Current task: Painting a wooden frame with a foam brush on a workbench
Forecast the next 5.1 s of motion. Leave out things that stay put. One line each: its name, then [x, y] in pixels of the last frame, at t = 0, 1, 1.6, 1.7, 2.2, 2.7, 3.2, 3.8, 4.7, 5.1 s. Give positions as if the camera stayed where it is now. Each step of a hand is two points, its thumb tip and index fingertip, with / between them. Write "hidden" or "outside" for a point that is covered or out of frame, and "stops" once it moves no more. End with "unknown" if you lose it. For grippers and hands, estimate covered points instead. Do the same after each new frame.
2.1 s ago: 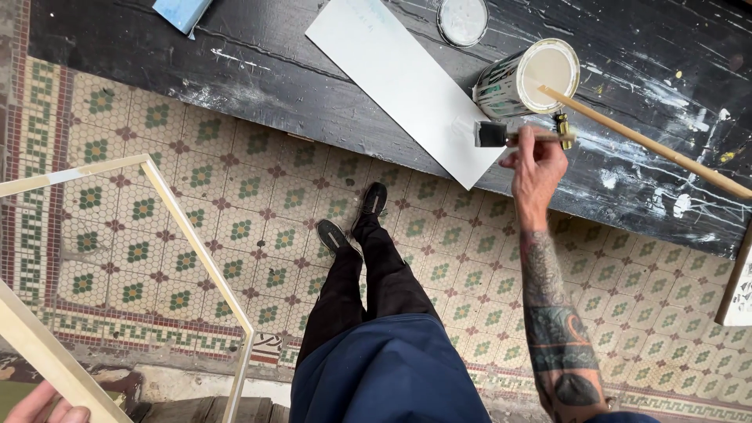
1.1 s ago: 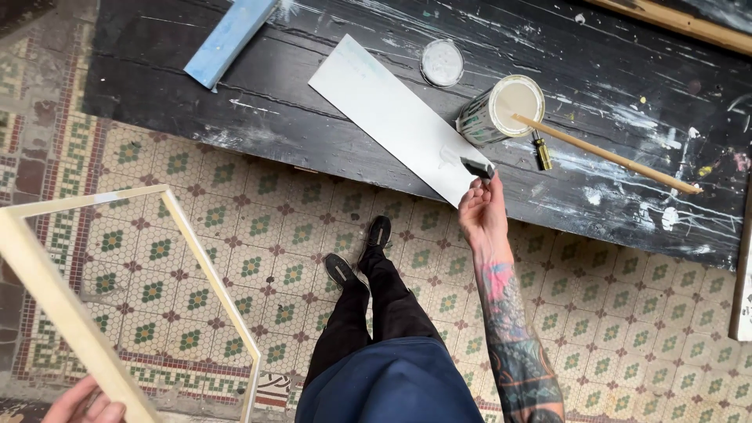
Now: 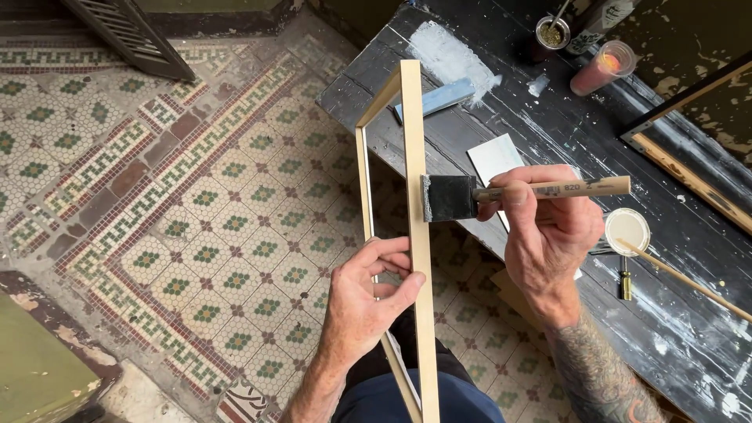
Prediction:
rectangular wooden frame: [414, 241] [423, 229] [396, 228] [402, 229] [420, 231] [433, 238] [446, 241] [464, 243] [472, 239] [473, 239]
black foam brush with wooden handle: [517, 192] [532, 195] [584, 179] [569, 173] [572, 190] [561, 156] [649, 40] [708, 3] outside outside
left hand: [421, 278]/[417, 248] [445, 289]/[433, 255] [407, 279]/[402, 249] [409, 283]/[406, 254] [421, 298]/[420, 268] [431, 310]/[428, 276] [440, 319]/[438, 284] [451, 327]/[454, 291] [461, 323]/[466, 288] [461, 325]/[465, 288]
right hand: [513, 184]/[501, 190] [466, 236]/[520, 211] [631, 173]/[579, 165] [596, 164]/[543, 164] [600, 168]/[547, 180] [576, 145]/[538, 167] [659, 32]/[603, 69] outside/[640, 42] outside/[718, 62] outside

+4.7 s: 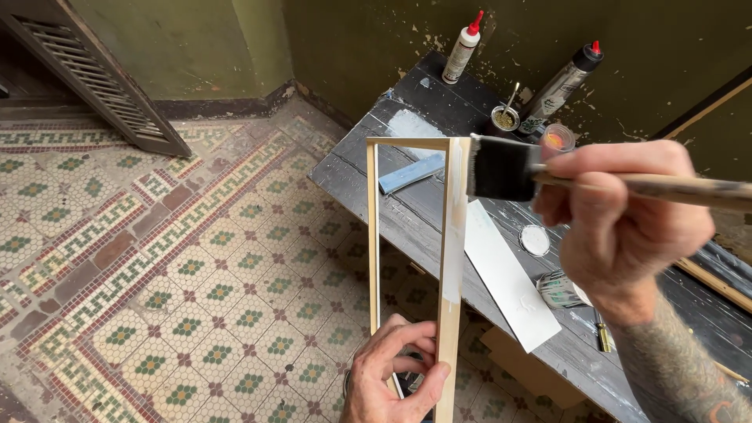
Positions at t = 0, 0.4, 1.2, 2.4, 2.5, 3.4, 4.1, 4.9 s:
rectangular wooden frame: [445, 288] [447, 288] [451, 283] [459, 284] [457, 286] [455, 281] [457, 285] [462, 283]
black foam brush with wooden handle: [587, 182] [604, 149] [603, 105] [651, 130] [622, 224] [564, 337] [605, 227] [625, 244]
left hand: [442, 363]/[444, 331] [442, 364]/[443, 330] [445, 362]/[446, 328] [453, 366]/[456, 330] [452, 364]/[455, 330] [453, 363]/[454, 330] [456, 366]/[456, 330] [462, 361]/[463, 326]
right hand: [608, 182]/[572, 163] [676, 141]/[613, 135] [637, 52]/[588, 84] [715, 117]/[637, 119] [636, 236]/[602, 191] [549, 322]/[523, 287] [609, 207]/[590, 195] [591, 239]/[587, 224]

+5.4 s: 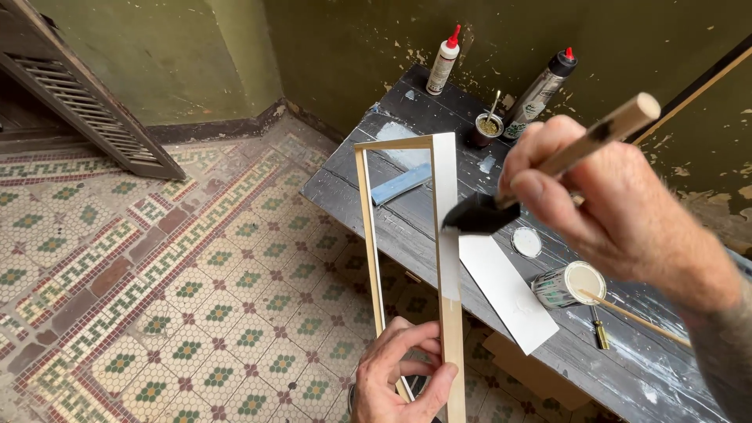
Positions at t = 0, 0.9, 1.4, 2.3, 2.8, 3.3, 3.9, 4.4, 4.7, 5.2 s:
rectangular wooden frame: [444, 284] [444, 284] [446, 280] [445, 277] [444, 278] [446, 277] [446, 282] [444, 285] [440, 281] [443, 267]
black foam brush with wooden handle: [535, 179] [567, 191] [553, 221] [543, 342] [594, 136] [529, 195] [538, 123] [513, 229] [546, 46] [589, 346]
right hand: [529, 182]/[513, 183] [557, 169]/[541, 143] [536, 260]/[506, 220] [519, 333]/[490, 293] [602, 103]/[594, 101] [501, 196]/[516, 185] [498, 124]/[514, 128] [497, 231]/[506, 210] [525, 60]/[537, 50] [609, 368]/[588, 354]

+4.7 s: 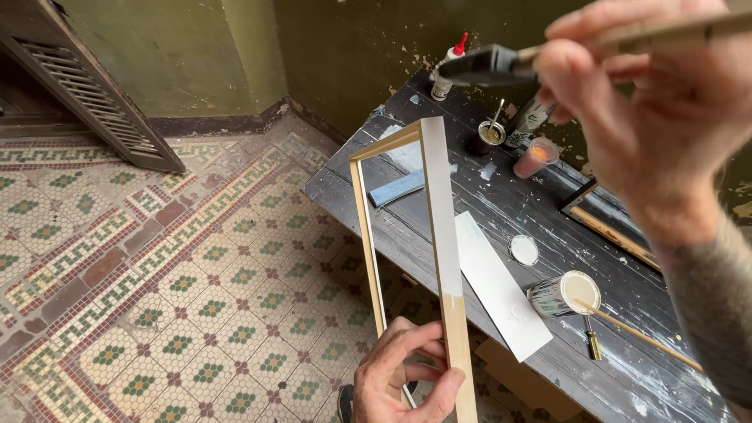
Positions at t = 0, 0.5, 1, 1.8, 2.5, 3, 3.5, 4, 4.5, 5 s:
rectangular wooden frame: [444, 280] [446, 268] [413, 279] [375, 291] [404, 261] [434, 268] [403, 253] [409, 259] [419, 276] [419, 270]
black foam brush with wooden handle: [564, 53] [586, 354] [561, 333] [540, 314] [578, 342] [496, 260] [511, 369] [568, 313] [487, 245] [511, 235]
left hand: [460, 370]/[444, 327] [443, 370]/[437, 328] unknown
right hand: [543, 65]/[554, 57] [605, 377]/[584, 362] unknown

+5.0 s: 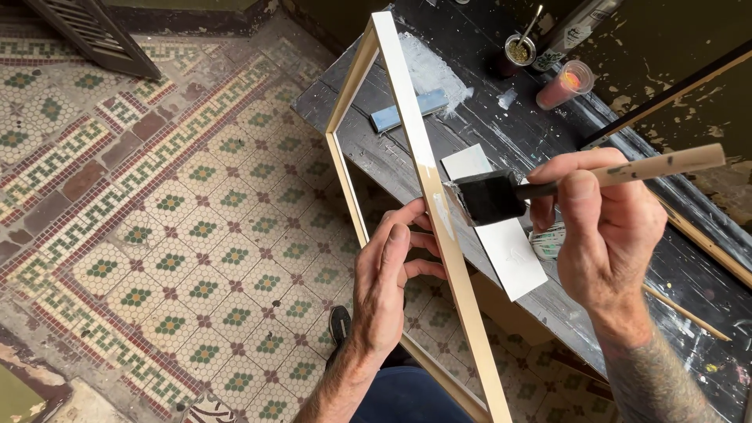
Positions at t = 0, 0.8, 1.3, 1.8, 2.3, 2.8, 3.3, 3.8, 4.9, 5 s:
rectangular wooden frame: [437, 217] [429, 208] [432, 217] [442, 227] [435, 222] [440, 224] [441, 212] [434, 205] [381, 213] [385, 215]
black foam brush with wooden handle: [570, 182] [528, 327] [583, 315] [539, 185] [557, 273] [574, 257] [545, 365] [633, 323] [508, 165] [503, 152]
left hand: [398, 229]/[430, 204] [383, 227]/[426, 201] [380, 238]/[427, 209] [392, 257]/[444, 228] [383, 255]/[439, 227] [387, 248]/[439, 219] [388, 225]/[435, 189] [383, 223]/[428, 187] [333, 176]/[363, 161] [339, 177]/[372, 164]
right hand: [587, 171]/[546, 176] [517, 309]/[495, 276] [572, 330]/[538, 305] [541, 200]/[520, 186] [539, 264]/[507, 237] [554, 290]/[515, 262] [551, 383]/[510, 356] [602, 340]/[585, 333] [499, 194]/[470, 181] [488, 181]/[469, 173]

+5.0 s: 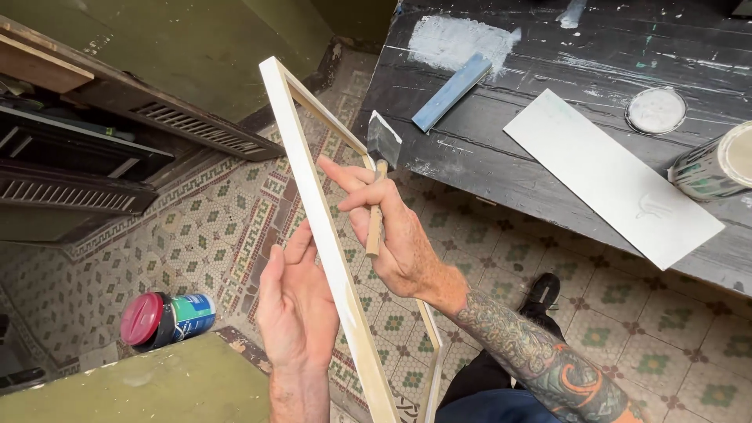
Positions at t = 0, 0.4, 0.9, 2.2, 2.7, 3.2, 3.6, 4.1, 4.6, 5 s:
rectangular wooden frame: [337, 258] [347, 245] [353, 249] [328, 250] [339, 273] [333, 286] [324, 279] [320, 277] [331, 279] [342, 283]
black foam brush with wooden handle: [378, 182] [387, 202] [459, 290] [506, 288] [382, 305] [365, 237] [398, 379] [374, 364] [358, 332] [285, 121]
left hand: [272, 249]/[314, 219] [280, 235]/[321, 205] [280, 229]/[318, 199] [274, 248]/[310, 203] [286, 261]/[321, 222] [282, 280]/[323, 233] [279, 276]/[319, 234] [273, 280]/[319, 232] [287, 283]/[328, 231] [300, 295]/[349, 244]
right hand: [363, 219]/[350, 216] [379, 232]/[364, 233] [454, 322]/[442, 321] [527, 285]/[496, 253] [370, 311]/[384, 309] [362, 275]/[372, 265] [385, 390]/[389, 374] [362, 386]/[371, 369] [347, 360]/[364, 354] [278, 132]/[297, 133]

